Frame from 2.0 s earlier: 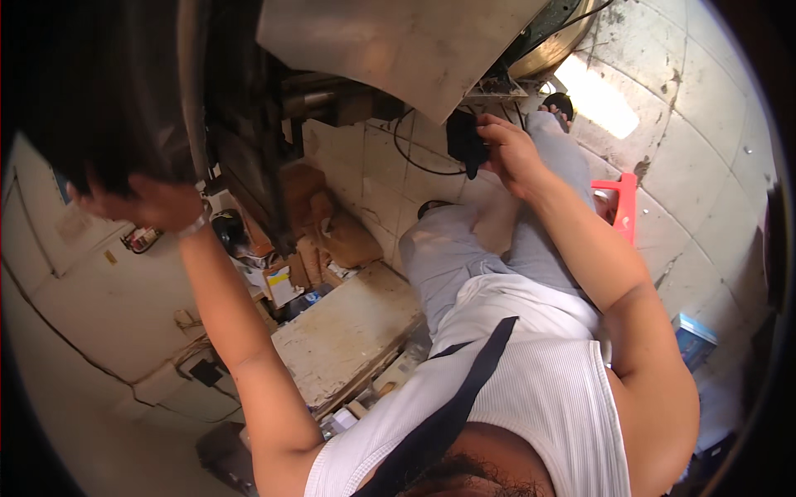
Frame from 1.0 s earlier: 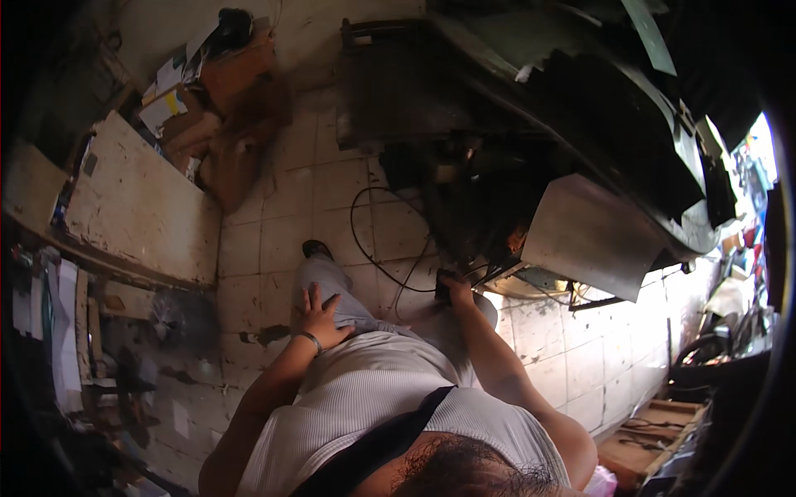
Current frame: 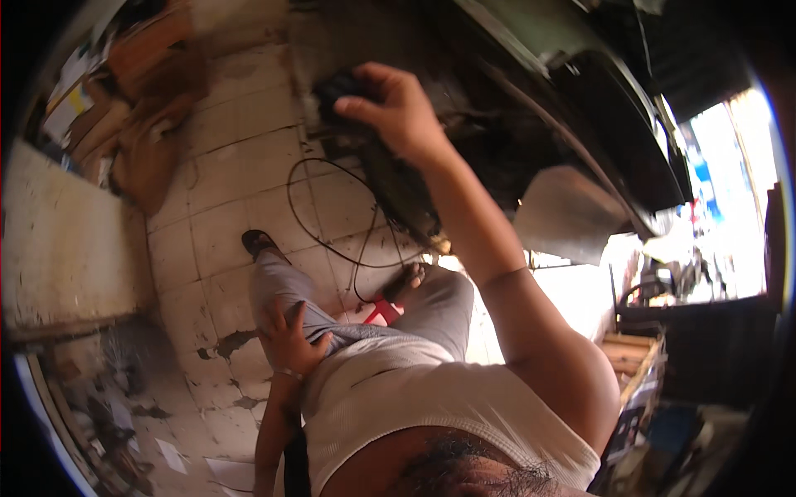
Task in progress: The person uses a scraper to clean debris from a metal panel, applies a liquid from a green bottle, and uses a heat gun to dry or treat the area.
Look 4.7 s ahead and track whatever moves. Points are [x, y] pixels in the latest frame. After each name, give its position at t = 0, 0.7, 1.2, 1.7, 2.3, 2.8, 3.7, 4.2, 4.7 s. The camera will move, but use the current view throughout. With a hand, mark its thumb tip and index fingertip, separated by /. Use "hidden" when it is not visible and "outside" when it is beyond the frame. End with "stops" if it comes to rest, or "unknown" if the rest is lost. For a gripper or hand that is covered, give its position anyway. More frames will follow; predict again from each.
black cloth rag: [341, 99] [487, 280] hidden hidden hidden hidden hidden hidden hidden
left hand: [327, 339]/[302, 305] [319, 337]/[296, 303] [316, 339]/[295, 306] [307, 299]/[284, 266] [313, 300]/[292, 270] [313, 304]/[291, 276] [311, 255]/[283, 228] [294, 240]/[277, 222] [300, 237]/[283, 218]
right hand: [337, 107]/[342, 87] [492, 275]/[494, 273] [494, 247]/[491, 255] [438, 311]/[428, 312] [409, 317]/[422, 287] [416, 317]/[428, 293] [425, 312]/[424, 295] [323, 214]/[327, 192] [325, 153]/[335, 122]

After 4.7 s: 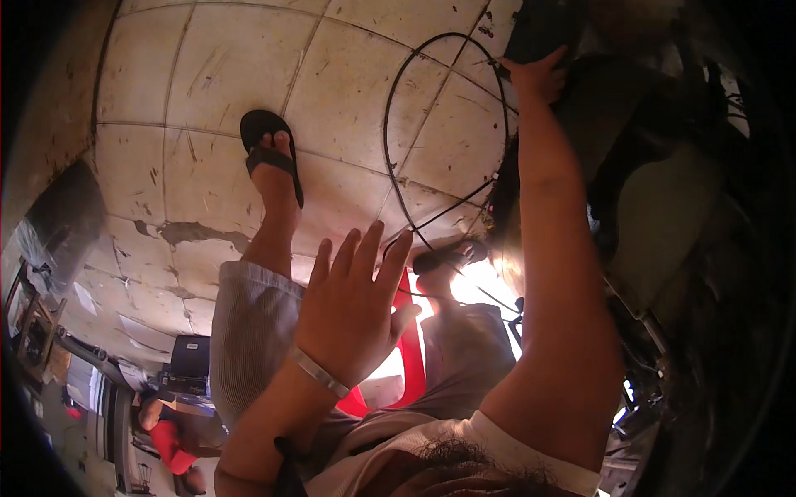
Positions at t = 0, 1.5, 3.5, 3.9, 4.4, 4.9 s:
black tool case with wrenches: [545, 31] [492, 114] stops
cigarette: hidden hidden hidden [503, 70] [502, 131] [570, 122]
left hand: [416, 307]/[406, 230] [448, 287]/[447, 227] [439, 299]/[442, 242] [447, 301]/[453, 243] unknown
right hand: [507, 60]/[564, 50] [515, 196]/[536, 180] [492, 51]/[488, 58] [515, 65]/[509, 61] [495, 158]/[518, 136] [567, 120]/[590, 114]

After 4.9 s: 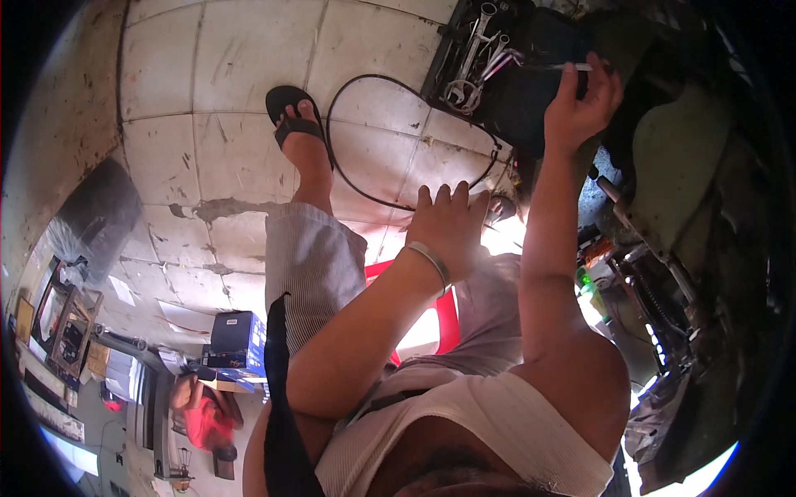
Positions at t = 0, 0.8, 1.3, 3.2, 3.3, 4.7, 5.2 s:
cigarette: [572, 67] [510, 166] hidden hidden hidden hidden hidden
orange power socket with black cable: [596, 250] [596, 250] [596, 250] hidden hidden [613, 262] hidden
right hand: [569, 66]/[590, 58] [512, 175]/[515, 152] [490, 337]/[486, 318] [625, 363]/[627, 364] [625, 362]/[626, 363] [620, 360]/[625, 364] [483, 350]/[484, 345]

